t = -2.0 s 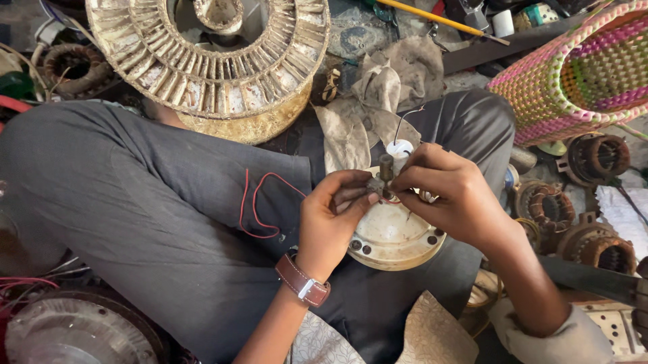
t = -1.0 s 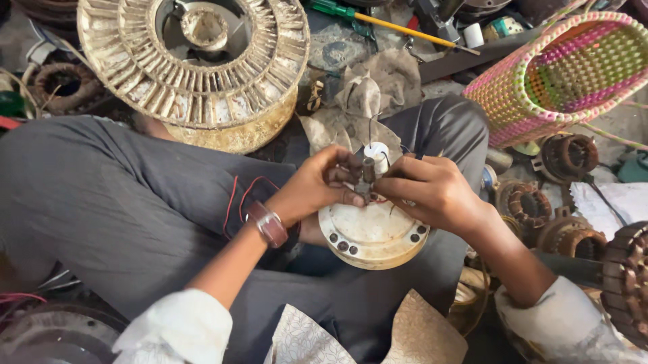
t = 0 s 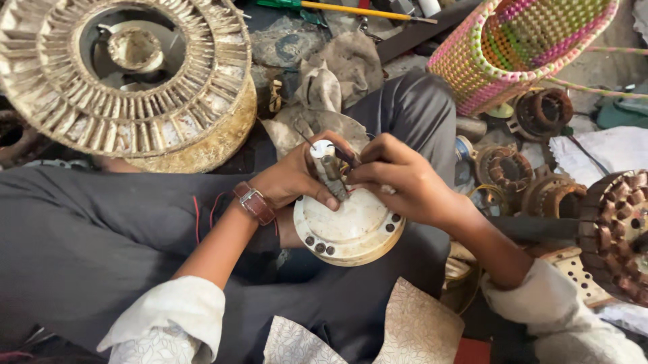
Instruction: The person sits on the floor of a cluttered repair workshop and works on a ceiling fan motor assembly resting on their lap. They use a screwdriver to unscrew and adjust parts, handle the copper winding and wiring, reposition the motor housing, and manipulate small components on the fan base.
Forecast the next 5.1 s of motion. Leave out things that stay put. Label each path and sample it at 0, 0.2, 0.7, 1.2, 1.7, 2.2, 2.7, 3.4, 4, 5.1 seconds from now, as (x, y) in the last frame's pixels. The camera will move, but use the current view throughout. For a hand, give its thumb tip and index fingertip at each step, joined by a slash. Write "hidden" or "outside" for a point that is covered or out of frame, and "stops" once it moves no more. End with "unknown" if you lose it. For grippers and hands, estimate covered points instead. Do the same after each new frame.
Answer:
white round ceiling fan motor: (348, 219) (349, 209) (352, 217) (390, 224) (377, 224) (377, 231) (371, 243) (367, 242) (354, 252) (272, 258)
small yellow screwdriver: (389, 186) (430, 173) (451, 208) (447, 222) (438, 206) (449, 213) (444, 223) (436, 225) (422, 238) (322, 257)
left hand: (335, 211)/(350, 155) (334, 206)/(346, 152) (343, 207)/(343, 158) (384, 216)/(370, 170) (371, 216)/(358, 169) (370, 221)/(353, 175) (367, 231)/(350, 185) (363, 230)/(348, 183) (352, 241)/(338, 192) (272, 251)/(265, 196)
right hand: (362, 190)/(353, 178) (396, 167)/(400, 154) (495, 206)/(497, 197) (447, 228)/(493, 218) (435, 215)/(467, 189) (438, 226)/(456, 198) (439, 242)/(453, 213) (433, 235)/(452, 208) (419, 244)/(438, 222) (317, 262)/(328, 254)

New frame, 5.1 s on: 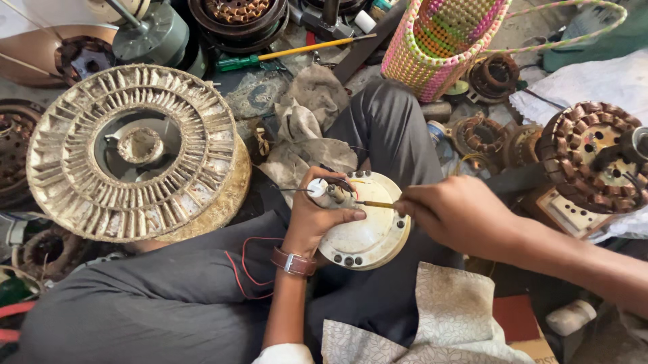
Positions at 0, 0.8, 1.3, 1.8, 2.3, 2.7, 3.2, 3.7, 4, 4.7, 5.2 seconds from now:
white round ceiling fan motor: (364, 222) (399, 172) (388, 142) (399, 134) (396, 151) (388, 158) (385, 164) (380, 167) (378, 169) (375, 164) (371, 170)
small yellow screwdriver: (402, 206) (383, 115) (384, 89) (399, 87) (386, 91) (377, 89) (372, 89) (378, 98) (396, 114) (382, 116) (385, 87)
left hand: (363, 217)/(342, 181) (371, 134)/(357, 117) (320, 111)/(321, 114) (365, 94)/(361, 91) (374, 102)/(371, 93) (369, 104)/(368, 102) (373, 111)/(370, 107) (368, 108)/(360, 103) (361, 113)/(359, 106) (358, 111)/(358, 107) (354, 113)/(351, 107)
right hand: (401, 210)/(404, 204) (383, 135)/(379, 112) (380, 108)/(382, 106) (398, 95)/(397, 88) (394, 102)/(387, 93) (381, 102)/(377, 99) (377, 100)/(376, 109) (371, 110)/(377, 109) (380, 115)/(375, 95) (374, 113)/(369, 100) (376, 107)/(371, 113)

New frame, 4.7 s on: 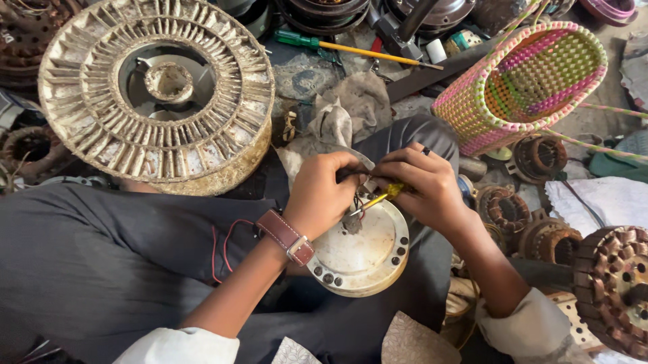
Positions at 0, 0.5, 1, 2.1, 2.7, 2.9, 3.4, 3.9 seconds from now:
white round ceiling fan motor: (356, 245) (350, 247) (353, 250) (344, 248) (345, 247) (347, 249) (345, 251) (348, 261)
small yellow screwdriver: (386, 195) (404, 159) (386, 164) (382, 198) (410, 180) (387, 200) (369, 209) (398, 176)
left hand: (362, 177)/(365, 171) (355, 179)/(355, 172) (352, 183)/(360, 178) (346, 181)/(352, 176) (351, 185)/(350, 180) (346, 182)/(352, 179) (348, 186)/(351, 182) (349, 198)/(353, 193)
right hand: (379, 186)/(378, 171) (385, 177)/(378, 179) (379, 180)/(373, 182) (368, 194)/(369, 174) (380, 194)/(384, 184) (372, 195)/(372, 181) (367, 187)/(371, 180) (380, 191)/(369, 208)

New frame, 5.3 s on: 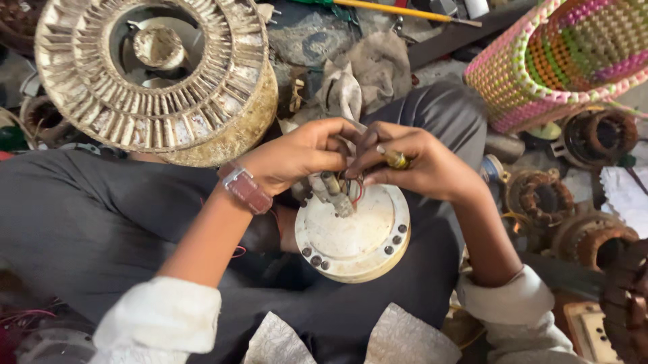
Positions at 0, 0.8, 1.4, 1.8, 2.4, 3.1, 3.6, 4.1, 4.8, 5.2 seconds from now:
white round ceiling fan motor: (352, 229) (376, 199) (361, 190) (355, 194) (302, 232) (273, 248) (260, 249) (260, 264) (230, 259) (229, 262)
small yellow screwdriver: (393, 158) (417, 126) (400, 121) (423, 149) (345, 202) (341, 170) (351, 182) (319, 191) (274, 191) (296, 208)
left hand: (348, 165)/(366, 144) (325, 132)/(337, 133) (324, 135)/(326, 120) (344, 128)/(354, 121) (301, 162)/(323, 151) (266, 169)/(289, 158) (235, 230)/(229, 224) (251, 225)/(246, 185) (221, 187)/(245, 172) (223, 220)/(228, 191)
right hand: (366, 187)/(354, 173) (385, 146)/(385, 138) (374, 140)/(362, 131) (388, 167)/(379, 151) (332, 211)/(324, 192) (309, 195)/(312, 178) (329, 193)/(334, 187) (305, 206)/(311, 193) (264, 203)/(266, 193) (283, 228)/(288, 208)

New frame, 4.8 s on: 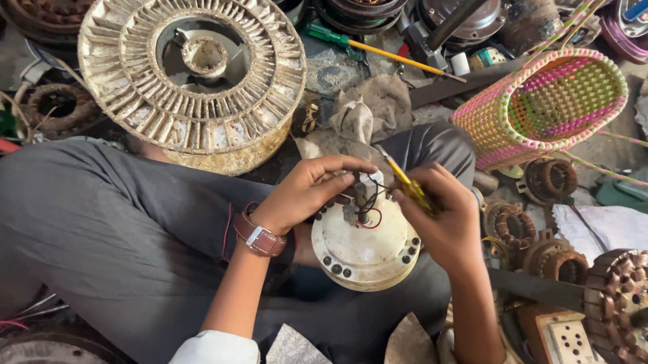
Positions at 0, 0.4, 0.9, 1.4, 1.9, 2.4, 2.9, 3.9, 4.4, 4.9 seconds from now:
white round ceiling fan motor: (366, 241) (362, 244) (361, 251) (360, 252) (363, 250) (364, 253) (367, 268) (399, 270) (404, 278) (388, 267)
small yellow screwdriver: (409, 185) (410, 204) (377, 226) (391, 219) (380, 222) (378, 219) (394, 218) (434, 210) (434, 222) (441, 211)
left hand: (354, 181)/(372, 170) (373, 205)/(375, 182) (362, 217)/(375, 185) (349, 211)/(354, 187) (345, 226)/(346, 203) (347, 225)/(346, 203) (348, 236)/(343, 224) (419, 210)/(400, 200) (418, 210)/(402, 207) (385, 197)/(391, 198)
right hand: (397, 195)/(401, 187) (397, 220)/(400, 204) (370, 235)/(379, 220) (382, 228)/(386, 213) (391, 229)/(378, 206) (387, 226)/(373, 204) (386, 233)/(379, 217) (425, 221)/(417, 211) (422, 232)/(416, 212) (425, 220)/(423, 203)

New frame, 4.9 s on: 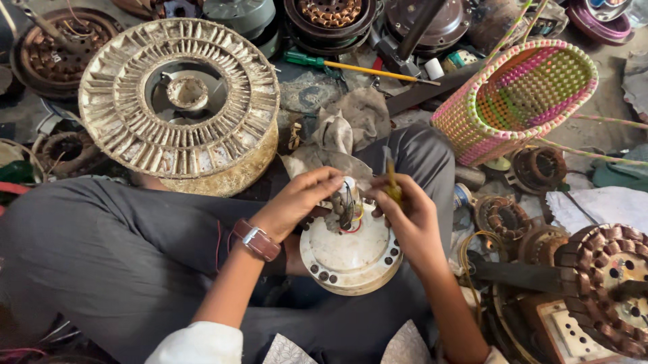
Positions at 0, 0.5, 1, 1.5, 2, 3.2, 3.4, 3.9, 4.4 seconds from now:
white round ceiling fan motor: (350, 246) (325, 268) (323, 260) (321, 264) (328, 261) (335, 279) (335, 281) (335, 251) (322, 249)
small yellow screwdriver: (393, 187) (342, 228) (333, 235) (355, 223) (353, 194) (364, 208) (364, 206) (369, 186) (334, 236)
left hand: (340, 181)/(350, 183) (311, 190)/(329, 186) (326, 186)/(339, 186) (312, 184)/(327, 202) (318, 190)/(323, 202) (305, 209)/(323, 203) (309, 230)/(315, 208) (315, 198)/(322, 181) (310, 208)/(312, 183)
right hand: (377, 197)/(376, 182) (351, 234)/(334, 215) (323, 238)/(319, 222) (353, 235)/(342, 216) (348, 213)/(342, 201) (350, 225)/(349, 219) (352, 227)/(350, 217) (355, 203)/(354, 195) (314, 242)/(339, 229)

